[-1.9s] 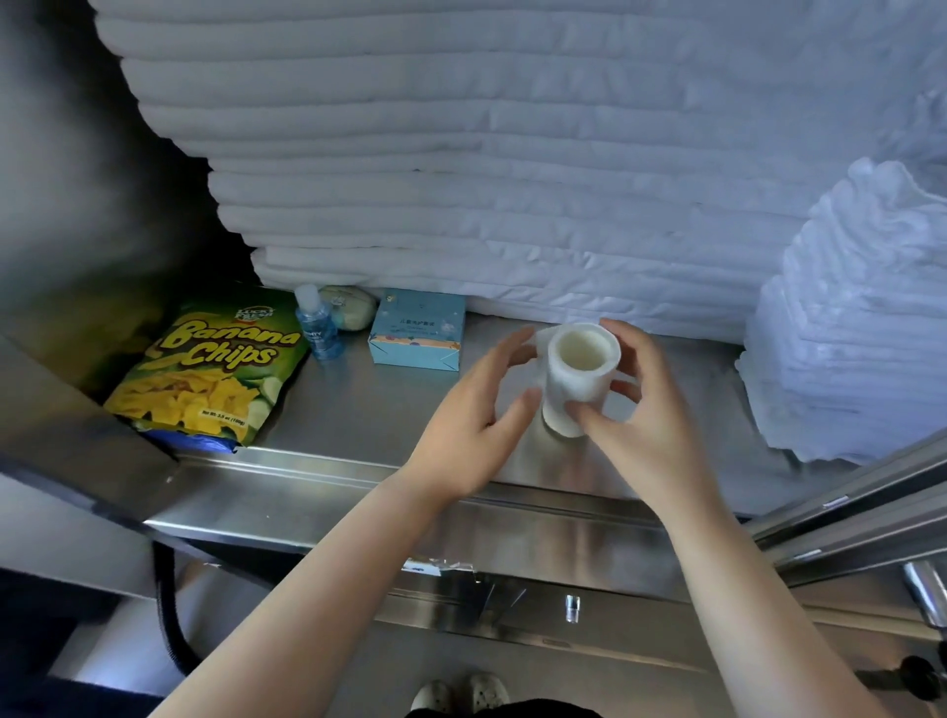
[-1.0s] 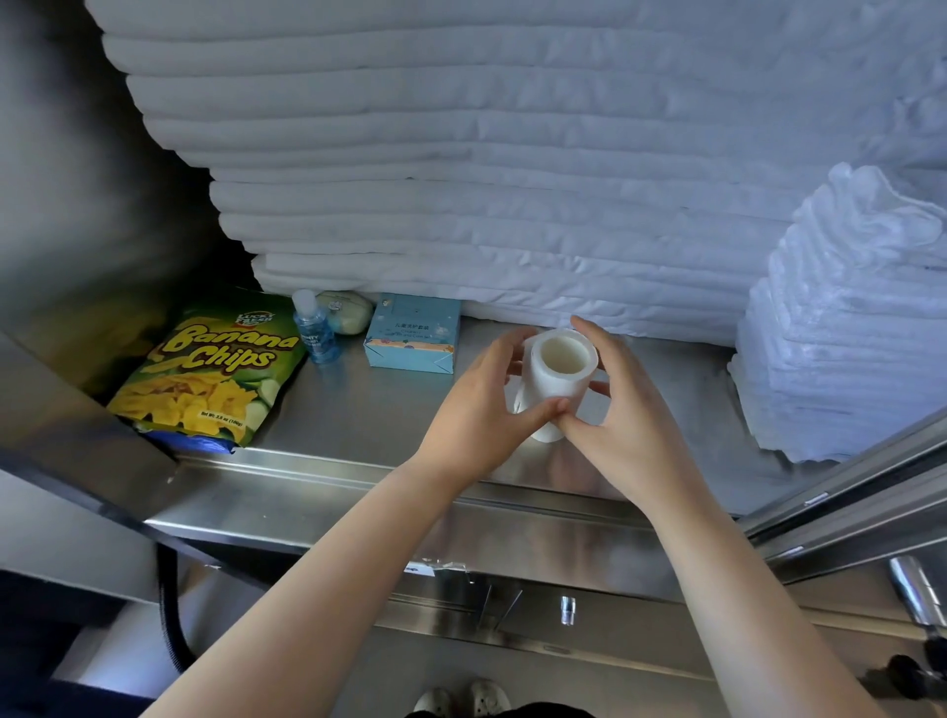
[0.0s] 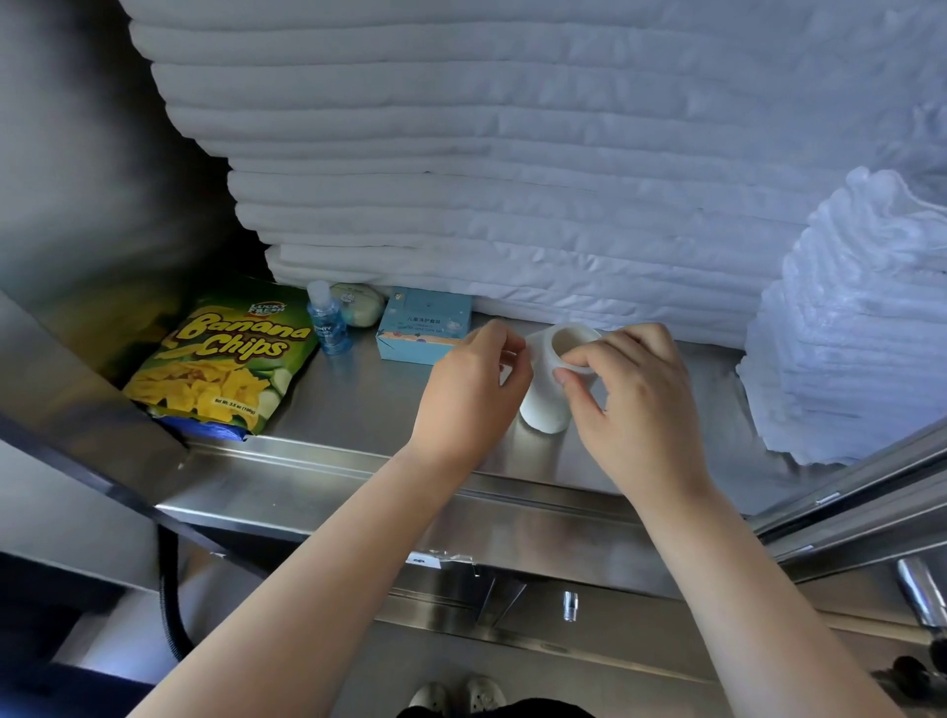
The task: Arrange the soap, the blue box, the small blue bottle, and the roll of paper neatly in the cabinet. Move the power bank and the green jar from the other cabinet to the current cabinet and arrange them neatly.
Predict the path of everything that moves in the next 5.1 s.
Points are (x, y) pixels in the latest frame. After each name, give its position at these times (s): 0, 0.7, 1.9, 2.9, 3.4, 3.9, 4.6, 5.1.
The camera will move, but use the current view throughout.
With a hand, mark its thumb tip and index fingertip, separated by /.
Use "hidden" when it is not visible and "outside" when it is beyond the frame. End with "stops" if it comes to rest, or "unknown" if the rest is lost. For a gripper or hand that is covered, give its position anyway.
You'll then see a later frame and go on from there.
white paper roll: (558, 380) (538, 336) (499, 298) (499, 316) stops
left hand: (520, 353)/(515, 357) (535, 379)/(517, 308) (507, 394)/(497, 333) (826, 683)/(819, 603) unknown
right hand: (567, 369)/(574, 367) (537, 323)/(539, 320) (504, 334)/(524, 320) (782, 685)/(776, 608) unknown

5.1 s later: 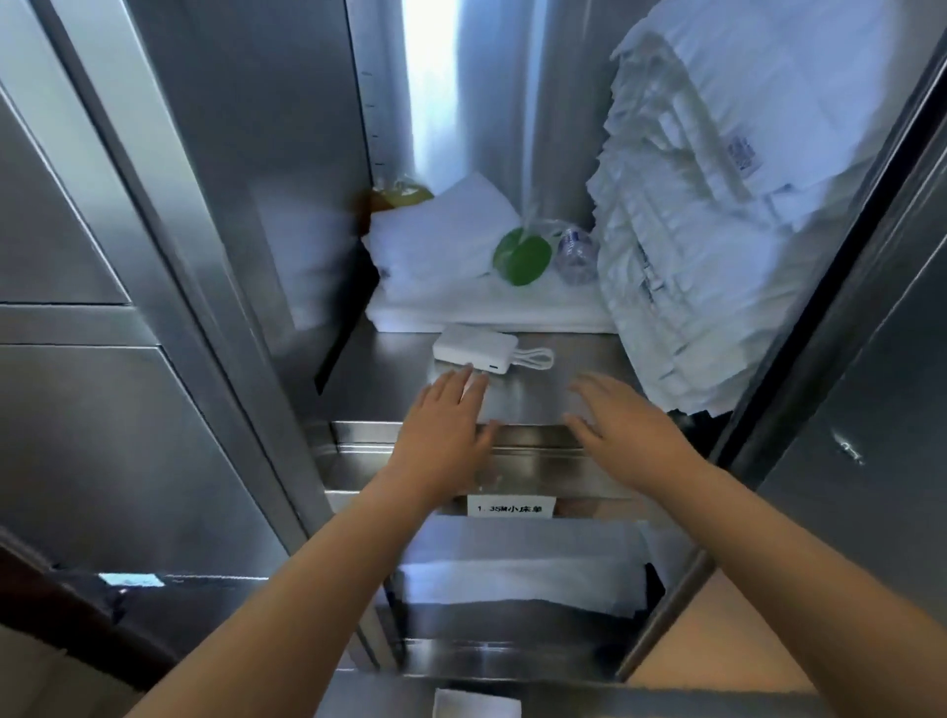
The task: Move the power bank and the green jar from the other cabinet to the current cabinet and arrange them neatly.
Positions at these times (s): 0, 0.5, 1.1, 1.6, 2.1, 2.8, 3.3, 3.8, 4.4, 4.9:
white power bank: (475, 348) (475, 348) (483, 345) (484, 347) (474, 373) (395, 568) hidden hidden hidden hidden
green jar in clear wrap: (522, 256) (522, 256) (522, 256) (516, 255) (516, 310) (453, 422) hidden hidden hidden hidden
left hand: (494, 412)/(482, 362) (481, 367)/(456, 312) (495, 361)/(478, 317) (494, 361)/(479, 319) (491, 390)/(461, 345) (443, 623)/(359, 517) unknown
right hand: (564, 411)/(562, 381) (498, 353)/(507, 326) (494, 280)/(518, 250) (493, 263)/(518, 225) (491, 325)/(510, 274) (427, 481)/(416, 364) unknown

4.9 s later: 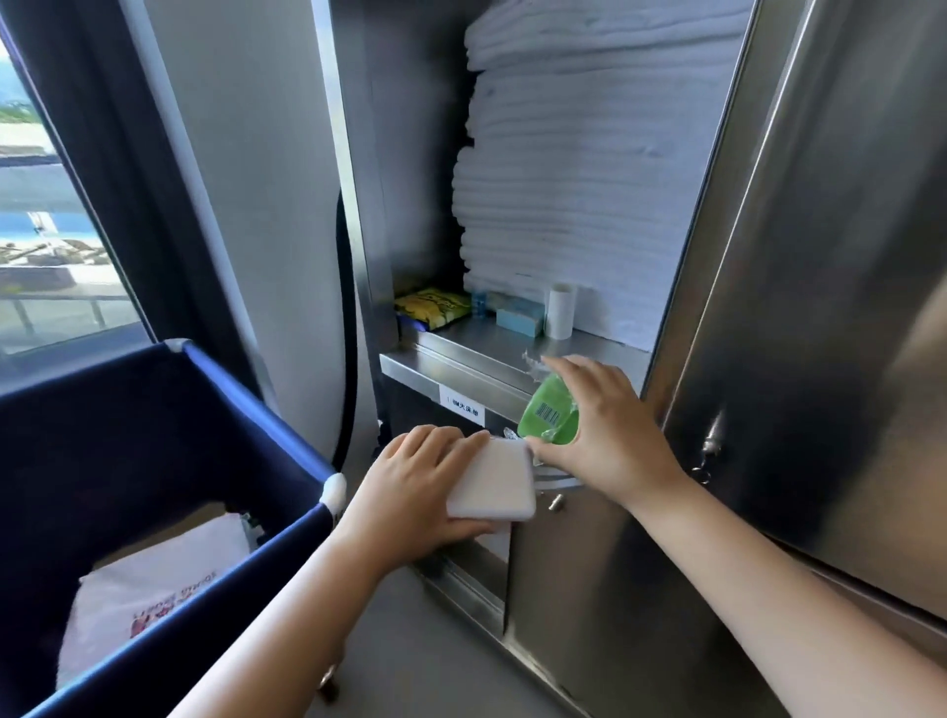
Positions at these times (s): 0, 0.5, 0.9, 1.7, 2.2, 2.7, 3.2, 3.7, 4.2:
white power bank: (479, 478) (449, 381) (481, 355) (517, 365) (515, 348) (502, 338) stops
green jar in clear wrap: (558, 412) (510, 335) (537, 317) (572, 344) (596, 349) (588, 344) stops
left hand: (502, 523)/(480, 434) (458, 410)/(457, 351) (490, 379)/(489, 332) (513, 388)/(529, 348) (517, 363)/(525, 329) (480, 331)/(479, 302) (482, 362)/(495, 328) (481, 336)/(490, 327) (490, 343)/(495, 307)
right hand: (524, 440)/(543, 356) (488, 357)/(511, 296) (516, 339)/(538, 290) (553, 359)/(585, 321) (578, 356)/(619, 325) (567, 349)/(621, 310) (504, 353)/(524, 323) (510, 352)/(520, 332) (508, 361)/(530, 318)

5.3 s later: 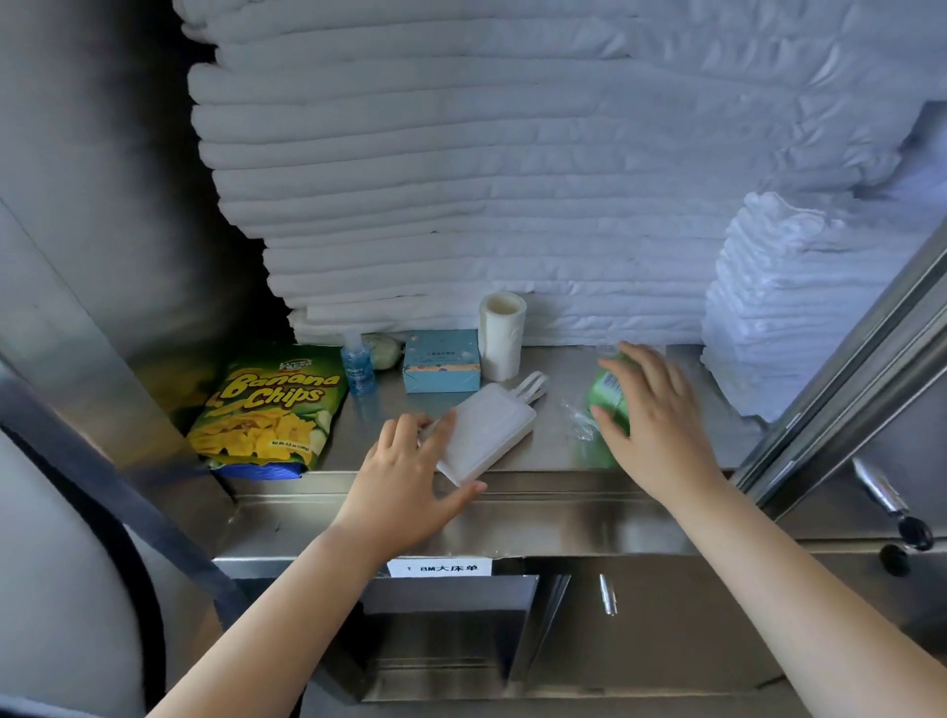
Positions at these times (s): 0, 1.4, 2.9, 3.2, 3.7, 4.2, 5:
white power bank: (479, 432) (391, 416) (380, 410) stops
green jar in clear wrap: (621, 397) (620, 402) (608, 380) (600, 400) stops
left hand: (480, 474)/(450, 400) (420, 461)/(410, 402) (517, 467)/(509, 384) (509, 473)/(499, 390) (531, 465)/(532, 390) (598, 473)/(588, 405) (583, 434)/(589, 418)
right hand: (601, 406)/(608, 367) (608, 407)/(610, 363) (596, 407)/(620, 322) (579, 405)/(582, 347) (643, 467)/(641, 446) (661, 431)/(633, 376) (648, 422)/(625, 375)

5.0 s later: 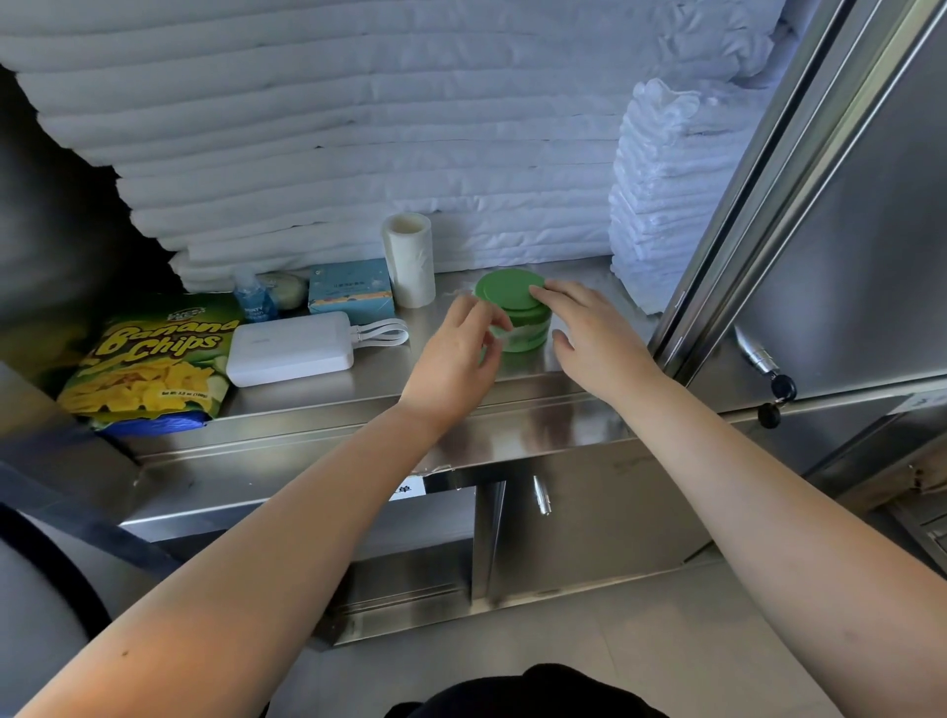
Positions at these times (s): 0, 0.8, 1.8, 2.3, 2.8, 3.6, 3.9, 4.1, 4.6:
green jar in clear wrap: (513, 308) (511, 309) (508, 309) (508, 305) (442, 323) (442, 308) stops
left hand: (497, 344)/(501, 328) (487, 293)/(500, 293) (502, 290)/(495, 269) (493, 327)/(502, 288) (415, 344)/(424, 309) (421, 336)/(417, 275) (443, 405)/(425, 354) (461, 404)/(436, 369) outside
right hand: (560, 328)/(535, 284) (550, 328)/(531, 288) (514, 294)/(522, 290) (526, 306)/(516, 291) (460, 337)/(443, 304) (477, 323)/(483, 263) (510, 359)/(514, 325) (517, 373)/(520, 332) outside

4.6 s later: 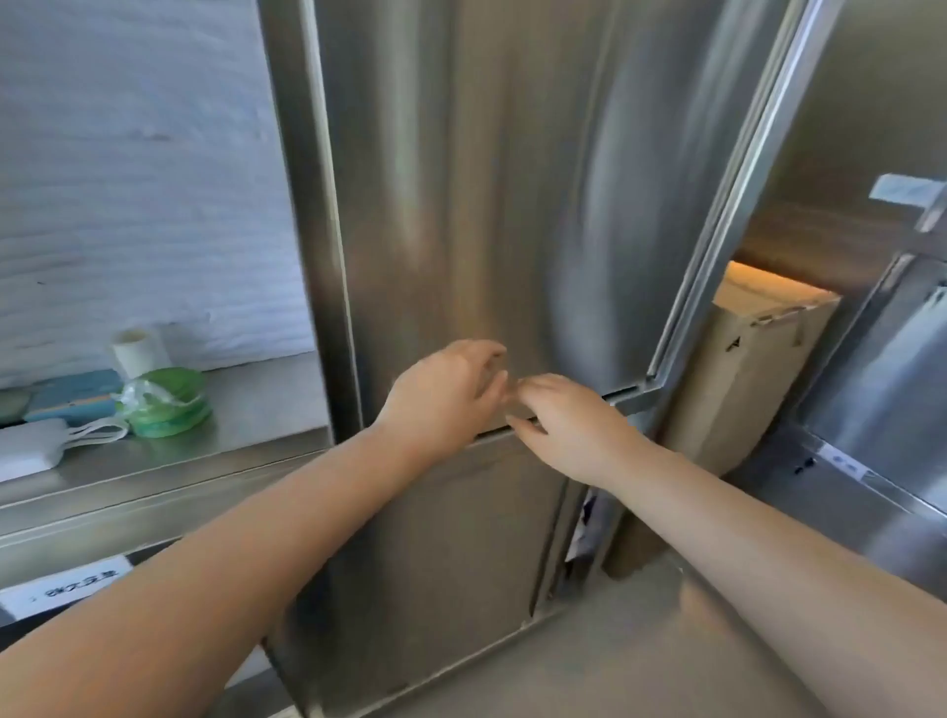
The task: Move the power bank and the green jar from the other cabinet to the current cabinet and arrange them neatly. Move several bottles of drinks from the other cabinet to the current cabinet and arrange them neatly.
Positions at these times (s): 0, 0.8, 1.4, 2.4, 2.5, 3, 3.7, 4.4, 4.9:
left hand: (503, 367)/(503, 342) outside outside outside outside outside outside outside outside
right hand: (508, 412)/(503, 402) outside outside outside outside outside outside outside outside

